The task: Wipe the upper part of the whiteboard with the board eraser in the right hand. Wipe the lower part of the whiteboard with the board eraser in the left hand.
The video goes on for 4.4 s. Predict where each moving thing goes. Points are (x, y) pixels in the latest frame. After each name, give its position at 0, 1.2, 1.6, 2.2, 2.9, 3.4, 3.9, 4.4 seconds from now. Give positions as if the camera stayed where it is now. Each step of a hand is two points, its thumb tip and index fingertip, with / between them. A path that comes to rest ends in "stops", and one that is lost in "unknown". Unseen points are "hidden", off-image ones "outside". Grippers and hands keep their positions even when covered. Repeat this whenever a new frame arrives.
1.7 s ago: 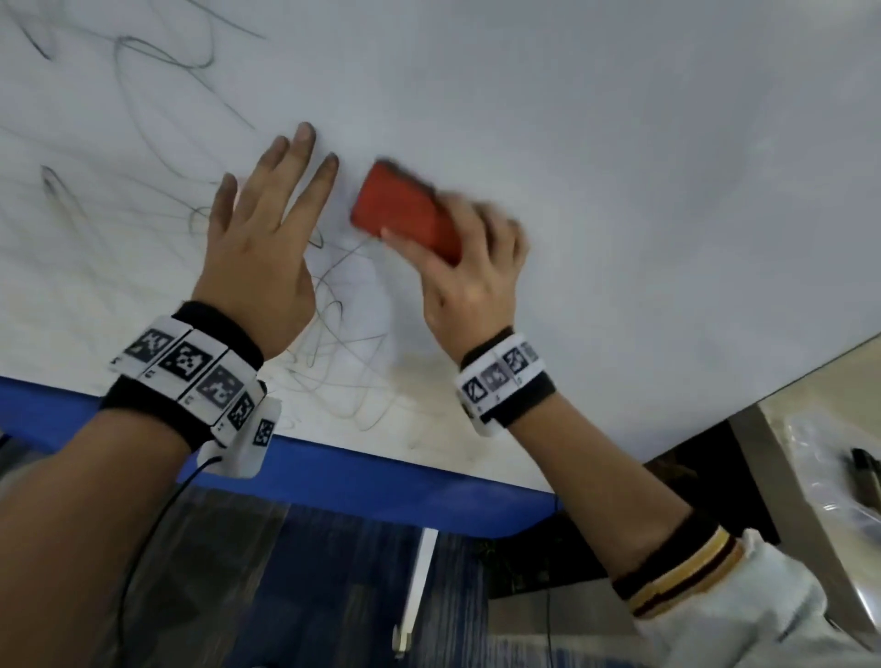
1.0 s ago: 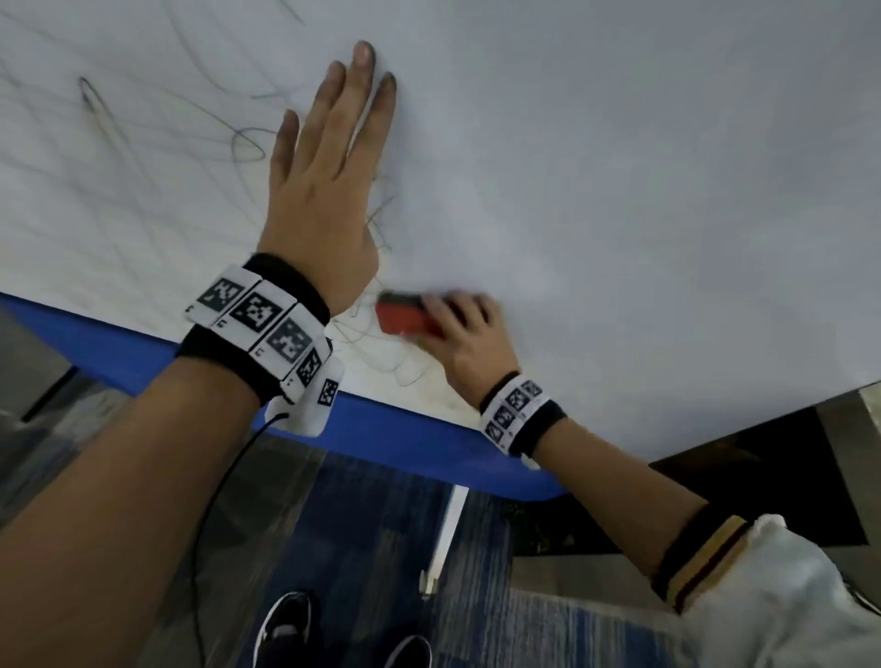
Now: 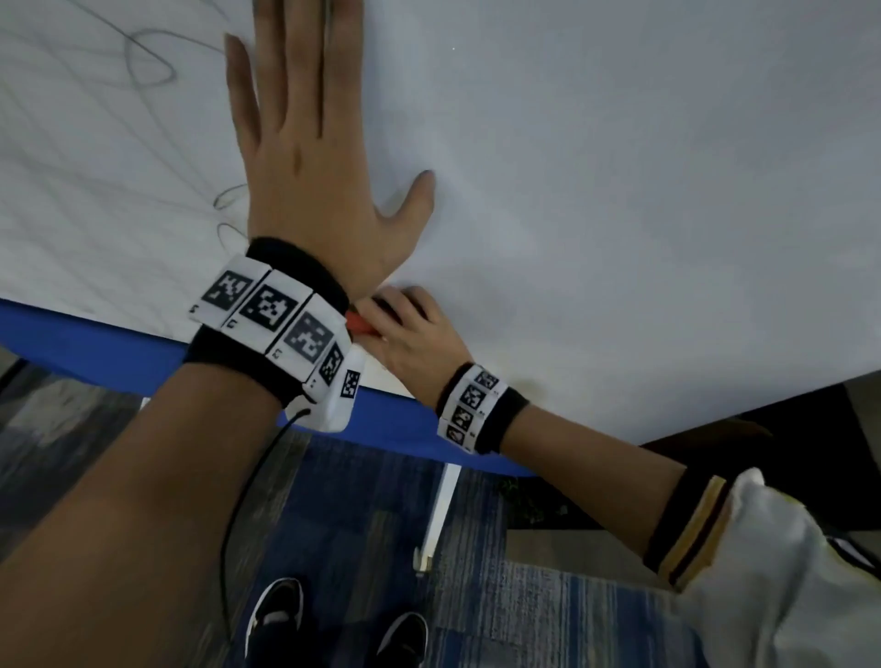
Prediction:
red board eraser: (369, 320) (586, 410) (376, 363) (332, 106) hidden hidden hidden hidden
left hand: (427, 164)/outside (434, 152)/(314, 26) (375, 185)/(313, 29) (233, 211)/(252, 82) unknown
right hand: (378, 322)/(364, 327) (555, 416)/(577, 419) (377, 393)/(380, 379) (367, 136)/(322, 109) unknown

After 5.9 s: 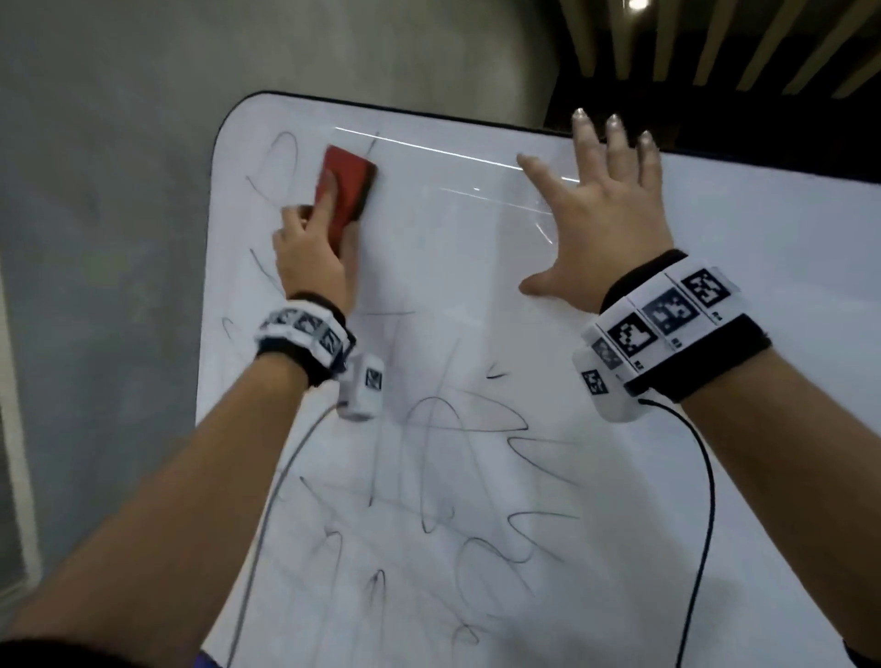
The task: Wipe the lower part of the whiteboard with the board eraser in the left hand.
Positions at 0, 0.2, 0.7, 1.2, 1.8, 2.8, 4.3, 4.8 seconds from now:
red board eraser: (341, 194) (380, 253) (379, 211) (387, 218) (352, 244) (346, 353) (484, 389) (523, 461)
left hand: (351, 223)/(331, 176) (387, 284)/(371, 238) (374, 252)/(367, 201) (384, 254)/(379, 207) (344, 271)/(339, 228) (337, 382)/(330, 342) (477, 424)/(473, 379) (498, 485)/(514, 445)
right hand: (526, 280)/(531, 148) (476, 247)/(499, 150) (464, 214)/(483, 140) (468, 192)/(483, 116) (411, 228)/(435, 134) (413, 231)/(437, 138) (712, 474)/(648, 388) (657, 476)/(656, 391)

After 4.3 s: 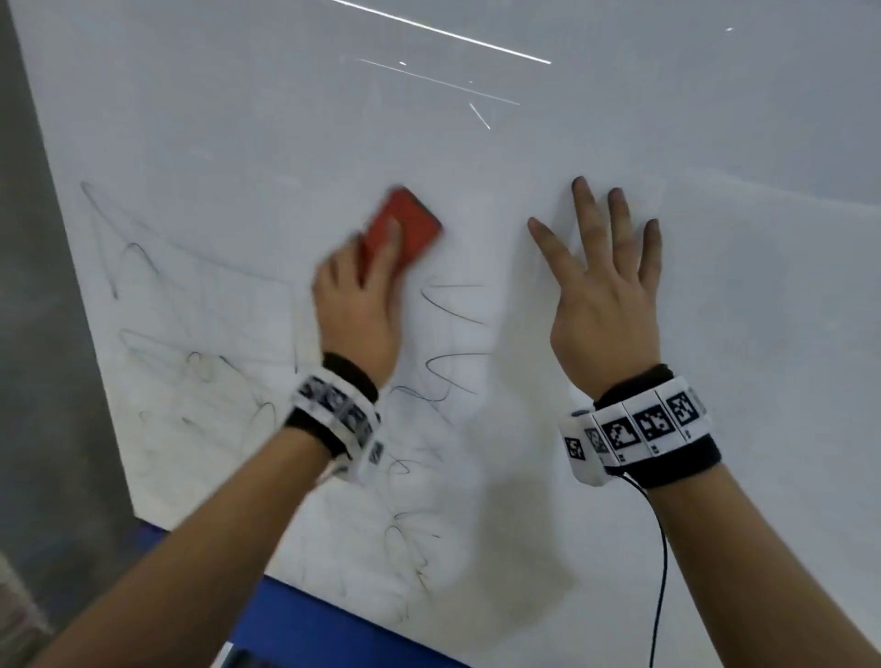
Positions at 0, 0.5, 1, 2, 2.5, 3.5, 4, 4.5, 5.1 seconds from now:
red board eraser: (395, 238) (437, 308) (436, 253) (292, 218) (294, 209) (177, 203) (94, 193) (67, 172) (65, 262)
left hand: (391, 275)/(383, 227) (416, 334)/(428, 292) (430, 292)/(426, 244) (306, 254)/(282, 204) (300, 244)/(276, 196) (196, 229)/(157, 189) (120, 205)/(70, 177) (88, 189)/(43, 157) (89, 272)/(51, 262)
right hand: (596, 294)/(547, 219) (553, 304)/(554, 221) (552, 329)/(565, 236) (522, 329)/(524, 236) (484, 334)/(481, 241) (410, 309)/(396, 224) (316, 255)/(264, 161) (277, 273)/(232, 176) (275, 277)/(235, 188)

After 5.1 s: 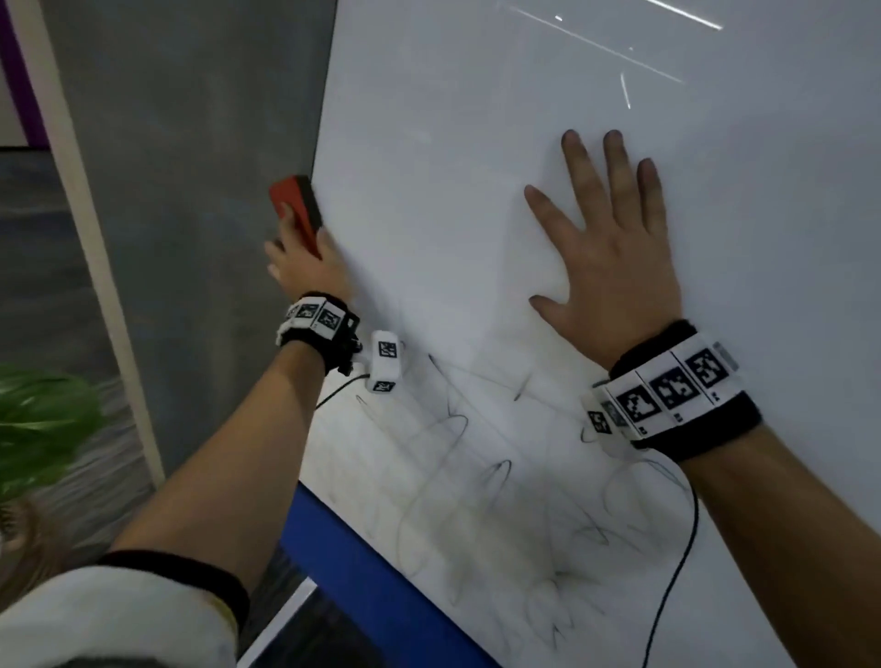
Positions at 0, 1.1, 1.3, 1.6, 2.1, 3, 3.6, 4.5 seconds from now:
red board eraser: (299, 218) (331, 289) (319, 312) (418, 323) (499, 325) (385, 407) (456, 396) (713, 521)
left hand: (320, 233)/(285, 214) (357, 299)/(323, 287) (338, 315)/(307, 311) (438, 343)/(408, 315) (519, 347)/(493, 312) (399, 416)/(366, 404) (483, 411)/(447, 388) (718, 554)/(710, 513)
right hand: (541, 295)/(545, 183) (531, 327)/(526, 237) (536, 331)/(528, 242) (542, 336)/(538, 249) (614, 382)/(641, 288) (814, 466)/(777, 392) (853, 543)/(814, 467) (796, 579)/outside

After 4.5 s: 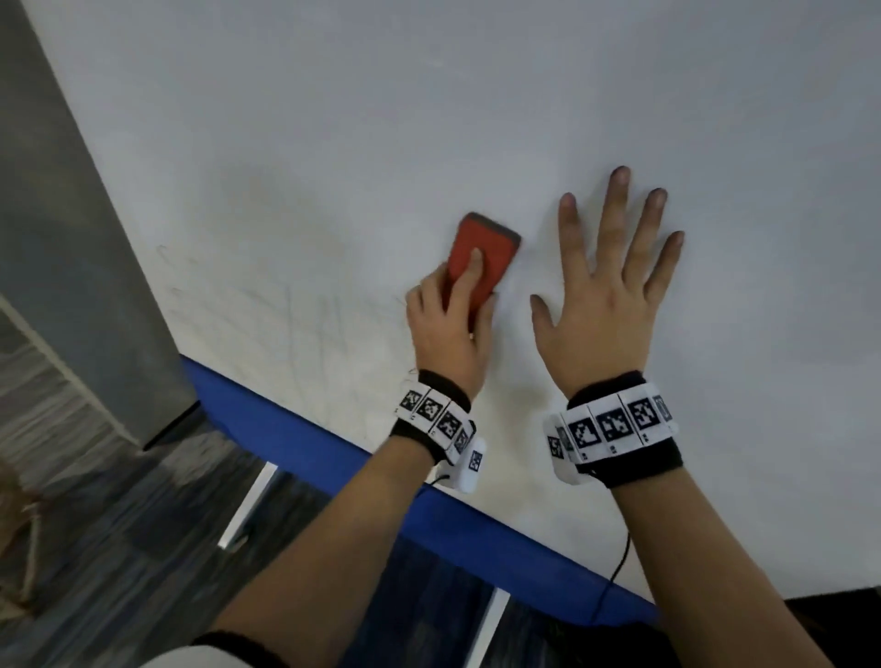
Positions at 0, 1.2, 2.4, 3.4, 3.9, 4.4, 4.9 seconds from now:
red board eraser: (478, 267) (349, 331) (406, 383) (418, 393) (417, 454) (404, 466) (409, 449)
left hand: (488, 297)/(472, 258) (374, 337)/(337, 329) (416, 379)/(386, 379) (430, 387)/(397, 386) (415, 443)/(404, 456) (411, 457)/(392, 463) (415, 447)/(395, 450)
right hand: (540, 294)/(579, 197) (537, 319)/(553, 247) (528, 350)/(538, 287) (540, 366)/(538, 310) (532, 363)/(545, 306) (533, 410)/(482, 374) (527, 413)/(483, 379)

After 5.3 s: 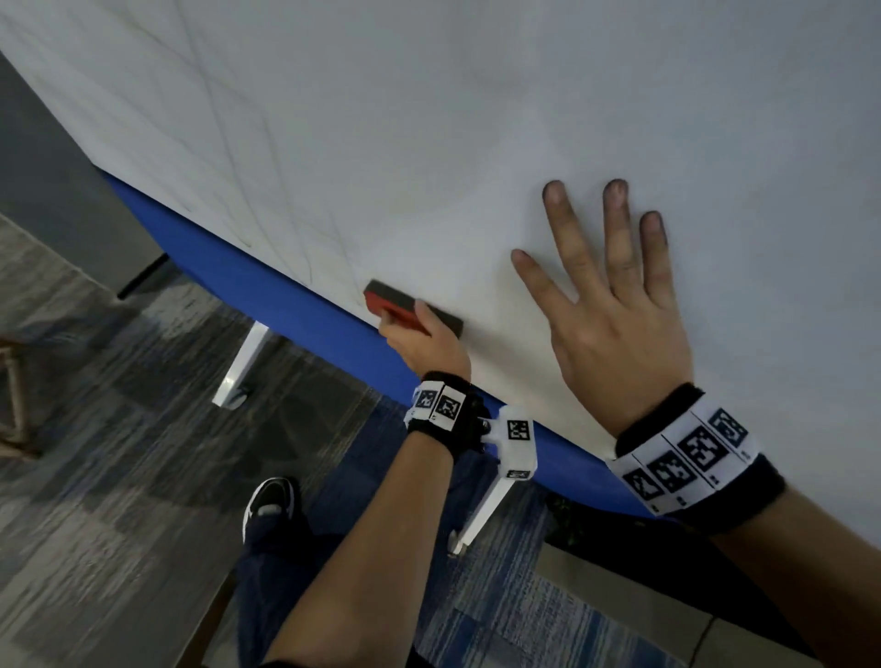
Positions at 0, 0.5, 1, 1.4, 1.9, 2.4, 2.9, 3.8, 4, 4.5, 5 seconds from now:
red board eraser: (412, 311) (390, 336) (313, 160) (302, 242) (237, 205) (200, 83) (283, 265) (166, 108) (184, 174) (154, 133) (113, 95)
left hand: (417, 299)/(389, 306) (393, 326)/(377, 333) (333, 164)/(288, 159) (302, 232)/(287, 245) (244, 199)/(222, 205) (226, 74)/(171, 60) (278, 251)/(270, 264) (191, 105)/(145, 90) (201, 171)/(176, 173) (169, 136)/(133, 131) (127, 97)/(90, 96)
right hand: (586, 284)/(532, 237) (582, 291)/(515, 230) (472, 180)/(414, 115) (440, 184)/(365, 114) (374, 124)/outside (359, 116)/outside (339, 118)/outside (258, 109)/outside (258, 87)/outside (278, 104)/(186, 12) (280, 110)/(202, 38)

